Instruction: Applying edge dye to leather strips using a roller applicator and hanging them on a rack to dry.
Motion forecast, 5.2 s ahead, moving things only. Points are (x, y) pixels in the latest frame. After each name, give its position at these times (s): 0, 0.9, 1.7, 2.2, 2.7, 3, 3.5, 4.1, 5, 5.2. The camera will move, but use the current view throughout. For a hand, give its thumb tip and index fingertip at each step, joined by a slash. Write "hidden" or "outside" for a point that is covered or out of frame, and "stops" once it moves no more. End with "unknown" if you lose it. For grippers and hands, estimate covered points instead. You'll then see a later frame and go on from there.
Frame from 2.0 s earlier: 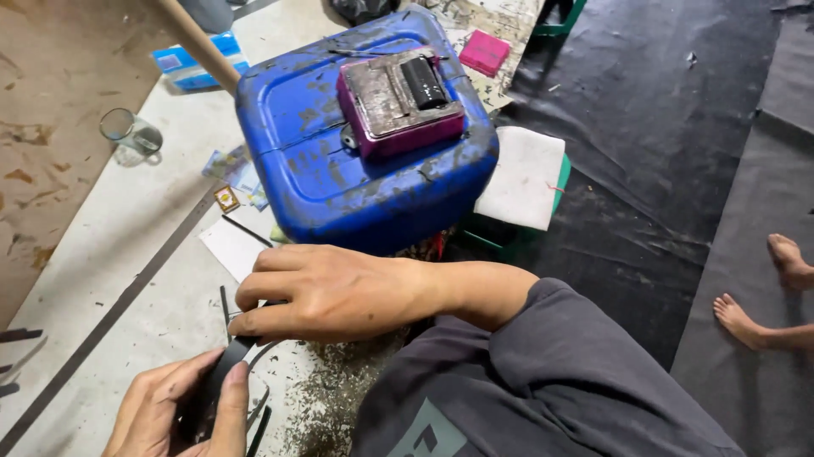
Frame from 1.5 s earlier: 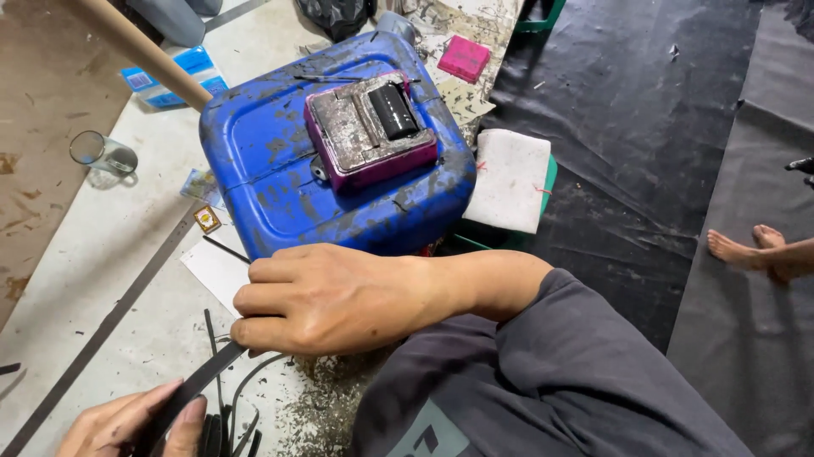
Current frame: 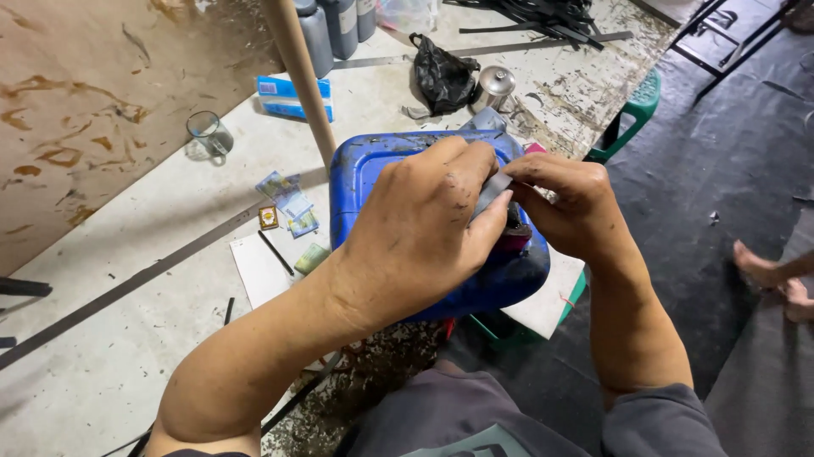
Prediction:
black leather strip: (492, 192) (525, 187) (524, 189) (458, 188) (340, 240) (396, 231) (422, 220) (477, 198) stops
left hand: (507, 197)/(476, 191) (536, 193)/(523, 186) (540, 197)/(520, 192) (467, 200)/(466, 175) (270, 237)/(292, 243) (358, 241)/(370, 243) (388, 225)/(400, 220) (470, 197)/(465, 198) (469, 195)/(453, 193) (470, 196)/(455, 192)
right hand: (510, 182)/(503, 176) (523, 177)/(508, 177) (526, 183)/(516, 177) (503, 185)/(497, 177) (439, 230)/(465, 220) (441, 219)/(445, 221) (465, 216)/(469, 221) (487, 203)/(485, 199) (491, 190)/(491, 189) (489, 190)/(491, 188)

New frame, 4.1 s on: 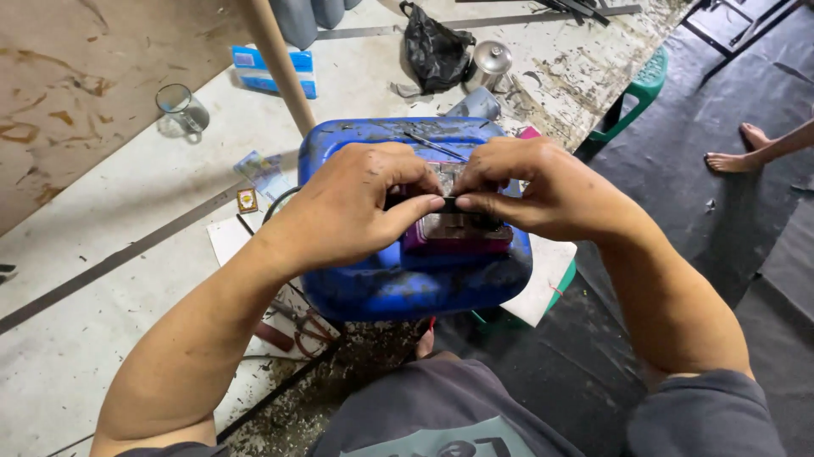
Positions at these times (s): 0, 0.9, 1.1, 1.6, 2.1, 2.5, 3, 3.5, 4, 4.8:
black leather strip: (448, 203) (453, 192) (453, 192) (465, 195) (480, 194) (486, 196) (486, 198) (490, 197) (491, 196) (477, 194)
left hand: (440, 202)/(436, 202) (444, 195)/(426, 193) (445, 196)/(429, 191) (452, 193)/(447, 191) (459, 197)/(456, 204) (461, 196)/(458, 207) (466, 200)/(458, 205) (464, 198)/(458, 202) (462, 198)/(460, 202) (456, 198)/(458, 204)
right hand: (458, 209)/(457, 204) (467, 191)/(468, 189) (466, 191)/(468, 188) (478, 190)/(491, 191) (496, 193)/(506, 195) (511, 192)/(523, 202) (503, 194)/(512, 193) (512, 194)/(527, 197) (512, 197)/(523, 200) (490, 196)/(495, 202)

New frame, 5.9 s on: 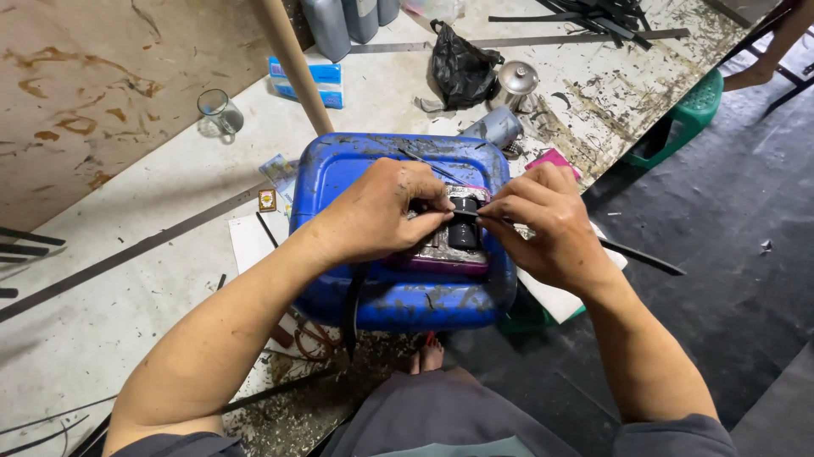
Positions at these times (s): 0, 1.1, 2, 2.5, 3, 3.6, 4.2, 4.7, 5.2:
black leather strip: (466, 213) (478, 216) (477, 217) (454, 214) (481, 222) (460, 218) (465, 218) (470, 220) (457, 218)
right hand: (478, 216)/(485, 218) (515, 220)/(519, 221) (507, 216)/(512, 223) (458, 215)/(463, 212) (519, 223)/(527, 229) (472, 217)/(479, 218) (480, 221)/(485, 222) (494, 223)/(502, 226) (464, 221)/(466, 217)

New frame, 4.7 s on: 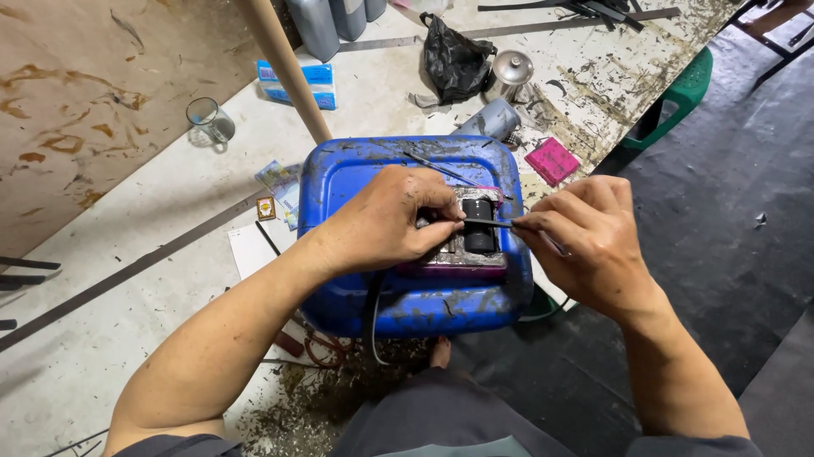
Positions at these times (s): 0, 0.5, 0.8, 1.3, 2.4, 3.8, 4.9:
black leather strip: (487, 222) (473, 221) (482, 222) (492, 221) (467, 219) (504, 225) (475, 221)
right hand: (511, 223)/(519, 226) (480, 223)/(482, 219) (503, 220)/(508, 225) (521, 224)/(523, 224) (472, 217)/(475, 217) (540, 229)/(549, 227) (485, 222)/(488, 220)

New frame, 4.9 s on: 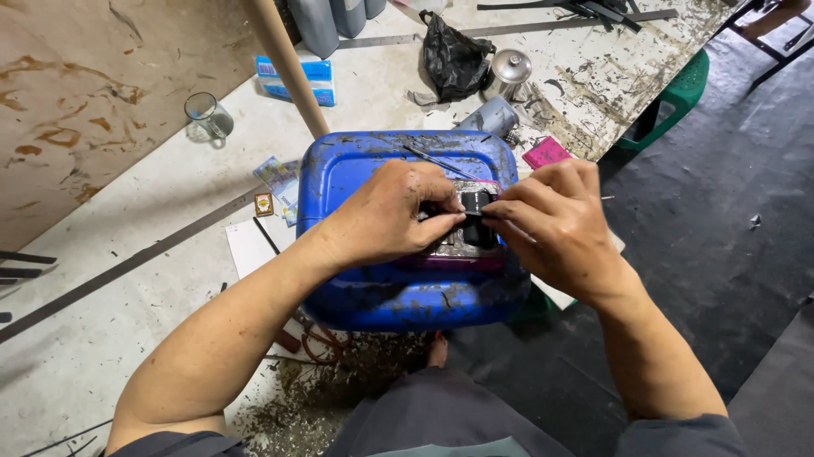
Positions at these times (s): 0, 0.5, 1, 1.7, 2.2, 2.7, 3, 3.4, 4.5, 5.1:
black leather strip: (473, 213) (503, 218) (479, 215) (512, 216) (527, 218) (552, 220) (561, 221) (560, 216) (584, 221) (537, 306)
left hand: (460, 218)/(455, 218) (460, 219)/(454, 217) (463, 218)/(456, 217) (463, 218)/(462, 217) (470, 212)/(465, 220) (478, 207)/(488, 210) (488, 208)/(496, 209) (492, 211)/(508, 204) (514, 218)/(527, 191) (513, 315)/(500, 316)
right hand: (483, 215)/(486, 212) (539, 222)/(546, 221) (490, 215)/(499, 214) (546, 214)/(553, 220) (561, 216)/(577, 222) (588, 221)/(602, 226) (600, 222)/(614, 226) (604, 213)/(639, 232) (618, 234)/(658, 253) (570, 329)/(583, 346)

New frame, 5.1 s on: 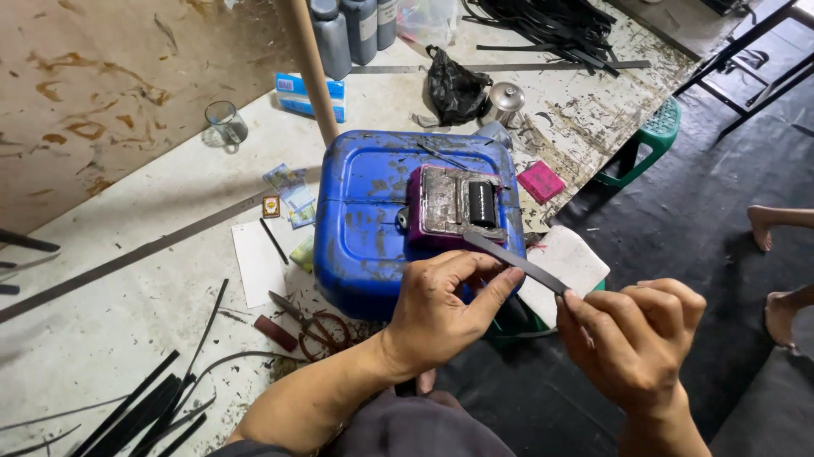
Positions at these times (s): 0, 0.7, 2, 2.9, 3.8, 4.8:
black leather strip: (534, 272) (515, 377) outside outside outside outside
left hand: (515, 275)/(503, 278) (509, 390)/(506, 412) outside outside outside outside
right hand: (563, 294)/(574, 310) (532, 383)/(548, 394) outside outside outside outside

